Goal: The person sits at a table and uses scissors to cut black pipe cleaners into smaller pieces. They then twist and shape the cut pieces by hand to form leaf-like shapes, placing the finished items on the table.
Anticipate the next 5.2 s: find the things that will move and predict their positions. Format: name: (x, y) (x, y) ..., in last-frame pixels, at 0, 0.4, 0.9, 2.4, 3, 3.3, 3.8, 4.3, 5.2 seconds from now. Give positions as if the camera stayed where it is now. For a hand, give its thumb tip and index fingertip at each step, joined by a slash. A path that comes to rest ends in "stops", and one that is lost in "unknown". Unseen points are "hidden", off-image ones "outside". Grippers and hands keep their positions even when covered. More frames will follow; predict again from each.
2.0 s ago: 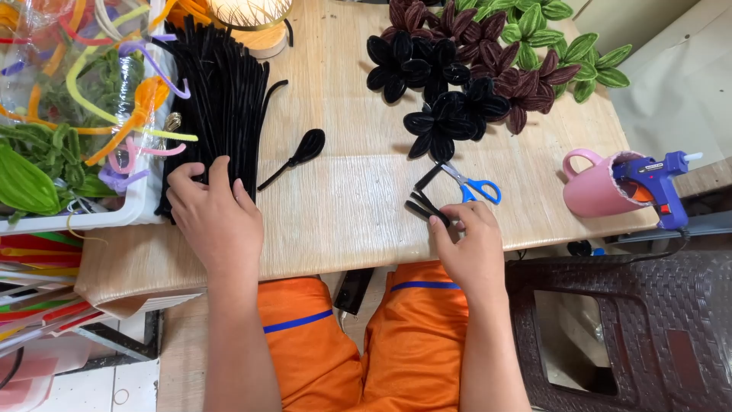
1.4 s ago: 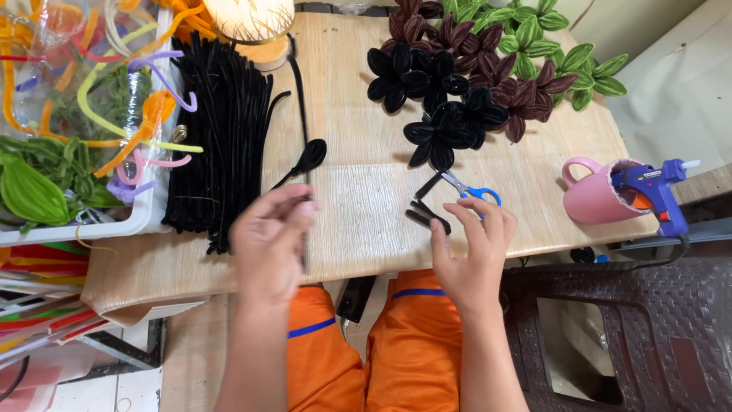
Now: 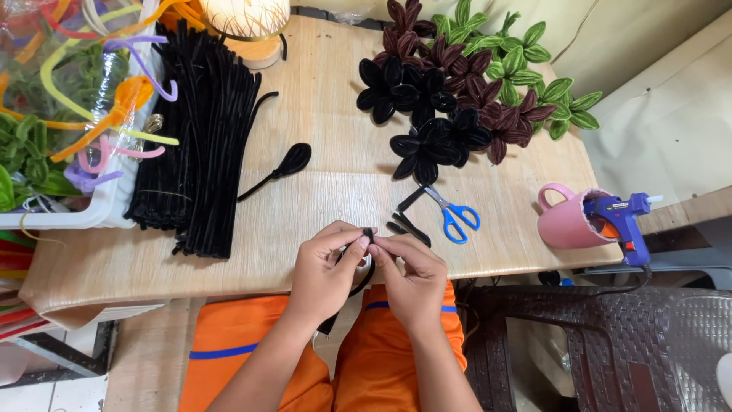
long black pipe cleaner: (367, 275) (365, 280) (359, 272) (415, 293) (334, 223) (329, 221) (347, 235) (341, 235) (319, 223)
folded short black pipe cleaner pieces: (411, 228) (411, 228) (411, 228) (411, 228) (410, 231) (416, 246) (379, 250) (391, 250) (371, 263)
left hand: (368, 240)/(380, 234) (367, 239)/(376, 241) (366, 246)/(382, 246) (406, 318)/(390, 344) (353, 222)/(363, 241) (341, 214)/(353, 219) (369, 243)/(370, 242) (360, 239)/(366, 241) (331, 212)/(340, 217)
right hand: (368, 245)/(373, 239) (370, 247)/(381, 246) (374, 242)/(372, 235) (447, 264)/(445, 270) (419, 254)/(416, 239) (416, 260)/(414, 253) (383, 259)/(380, 249) (403, 248)/(397, 246) (386, 275)/(376, 256)

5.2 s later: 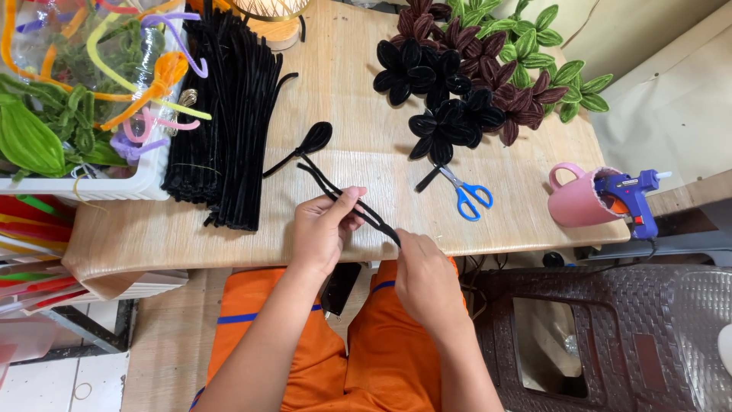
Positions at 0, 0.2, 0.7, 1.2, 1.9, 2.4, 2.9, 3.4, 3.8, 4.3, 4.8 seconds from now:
long black pipe cleaner: (343, 200) (351, 202) (358, 202) (360, 204) (361, 205) (367, 205) (368, 204) (383, 208) (350, 187) (327, 187) (312, 199)
folded short black pipe cleaner pieces: (395, 237) (403, 253) (405, 252) (406, 253) (406, 254) (403, 260) (403, 261) (400, 268) (403, 222) (390, 208) (379, 225)
short black pipe cleaner piece: (428, 180) (428, 180) (426, 182) (449, 163) (435, 173) (424, 167) (411, 174) (406, 171) (459, 176) (439, 207) (427, 206)
blue-handled scissors: (463, 190) (463, 190) (463, 190) (458, 196) (452, 202) (429, 203) (408, 208) (404, 230) (366, 176) (334, 166) (334, 166)
black pipe cleaner flower: (438, 132) (438, 132) (438, 132) (436, 114) (406, 124) stops
black pipe cleaner leaf with stem: (313, 140) (313, 140) (313, 140) (313, 140) (313, 140) (313, 140) (313, 140) (313, 140) (313, 140) (315, 141) (291, 128)
left hand: (356, 189)/(363, 194) (361, 191)/(367, 195) (374, 199)/(377, 207) (377, 204)/(380, 207) (378, 206)/(380, 206) (384, 215)/(384, 231) (384, 212)/(387, 214) (396, 217)/(394, 225) (362, 182)/(369, 191) (339, 179)/(335, 186) (322, 192)/(317, 179)
right hand: (407, 250)/(397, 233) (399, 259)/(390, 242) (433, 186)/(434, 183) (466, 154)/(464, 152) (452, 159)/(450, 161) (449, 158)/(444, 161) (442, 168)/(435, 172) (431, 163)/(423, 166) (473, 171)/(468, 170) (434, 202)/(435, 197) (424, 206)/(432, 202)

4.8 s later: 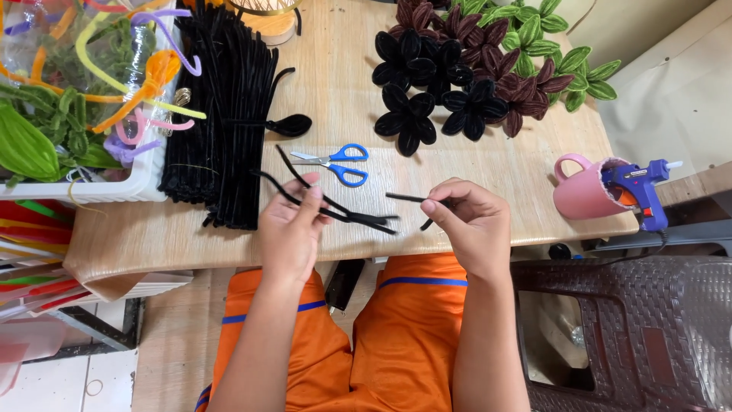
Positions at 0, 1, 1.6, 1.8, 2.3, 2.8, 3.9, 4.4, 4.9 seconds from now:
long black pipe cleaner: (309, 197) (346, 199) (340, 194) (336, 193) (331, 194) (336, 196) (357, 229) (361, 209) (362, 194)
folded short black pipe cleaner pieces: (377, 222) (383, 237) hidden hidden hidden hidden hidden (389, 263) hidden
short black pipe cleaner piece: (426, 203) (375, 217) hidden hidden hidden hidden hidden hidden hidden
left hand: (319, 190)/(314, 176) (360, 204)/(364, 198) (359, 199)/(365, 200) (357, 198)/(362, 203) (346, 189)/(349, 193) (345, 191)/(351, 191) (374, 263)/(373, 266) (387, 233)/(388, 226) (381, 235)/(387, 248)
right hand: (422, 203)/(430, 198) (397, 205)/(355, 197) (376, 222)/(360, 176) (356, 222)/(354, 178) (364, 233)/(377, 249) (370, 245)/(383, 262) (380, 272)/(394, 305) (373, 254)/(380, 234) (376, 249)/(359, 278)

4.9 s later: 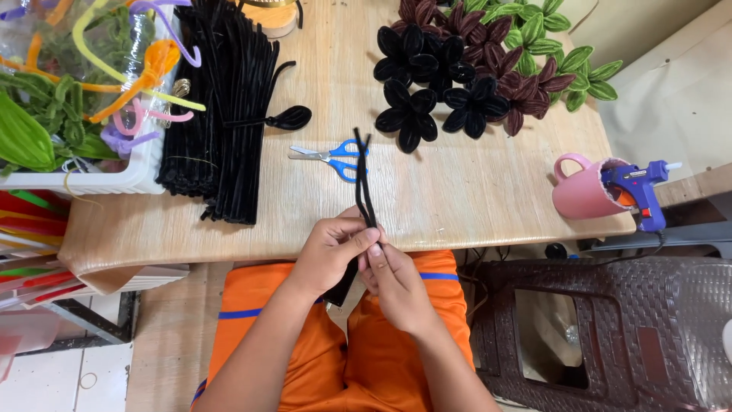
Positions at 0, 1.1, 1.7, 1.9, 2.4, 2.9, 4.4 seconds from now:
long black pipe cleaner: (364, 189) (381, 196) (382, 223) (382, 223) (360, 216) (337, 195) (337, 193)
folded short black pipe cleaner pieces: hidden (370, 271) (386, 249) (386, 243) (386, 229) (386, 216) (384, 217)
left hand: (382, 231)/(388, 244) (387, 228)/(386, 223) (371, 215)/(371, 210) (375, 213)/(374, 208) (286, 187)/(276, 179) (357, 229)/(366, 220) (354, 242)/(370, 228)
right hand: (377, 245)/(360, 273) (380, 247)/(383, 228) (407, 218)/(404, 213) (383, 231)/(370, 237) (374, 222)/(360, 231) (379, 229)/(383, 214) (395, 206)/(391, 205)

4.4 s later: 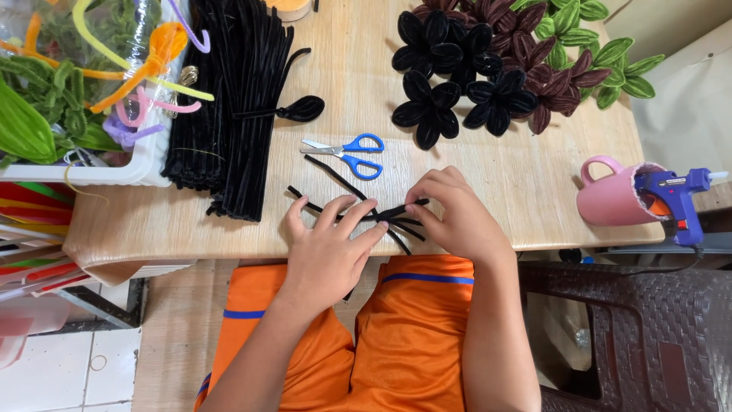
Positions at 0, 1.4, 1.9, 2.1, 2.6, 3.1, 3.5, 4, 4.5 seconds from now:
left hand: (365, 243)/(383, 230) (370, 237)/(382, 215) (397, 253)/(386, 219) (397, 263)/(390, 219) (395, 263)/(391, 222) (396, 264)/(392, 221) (403, 259)/(392, 213) (406, 257)/(392, 204) (402, 260)/(391, 202)
right hand: (410, 208)/(406, 207) (410, 196)/(412, 189) (410, 224)/(411, 213) (418, 212)/(416, 207) (412, 199)/(408, 197) (414, 197)/(407, 195) (413, 204)/(416, 201) (403, 231)/(402, 194) (429, 222)/(407, 201)

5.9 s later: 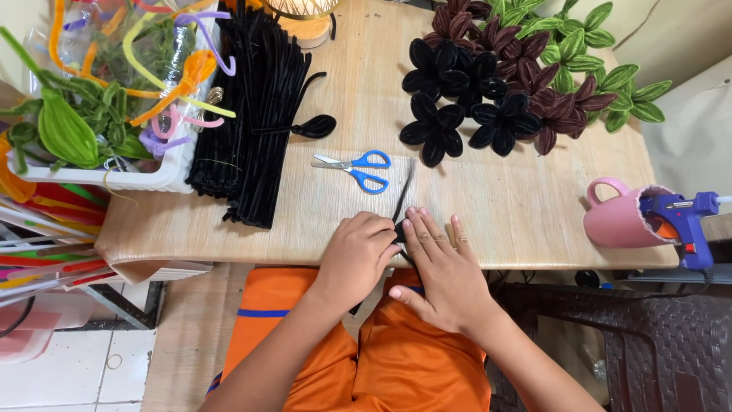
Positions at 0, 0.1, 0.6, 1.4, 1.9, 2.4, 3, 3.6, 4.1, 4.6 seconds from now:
long black pipe cleaner: (399, 211) (398, 210) (396, 228) (407, 229) (410, 231) (405, 232) (403, 239) (419, 226) (411, 237) (416, 236)
left hand: (398, 247)/(396, 239) (399, 242)/(397, 243) (387, 235)/(384, 242) (412, 279)/(397, 218) (409, 279)/(411, 214) (403, 274)/(409, 214) (404, 233)/(413, 238) (400, 229)/(403, 253) (403, 239)/(404, 264) (398, 241)/(404, 264)
right hand: (385, 294)/(403, 223) (393, 279)/(404, 225) (405, 240)/(404, 215) (417, 246)/(418, 216) (418, 237)/(417, 227) (417, 231)/(419, 237) (431, 231)/(429, 237) (452, 224)/(448, 236) (431, 237)/(423, 239) (456, 240)/(441, 246)

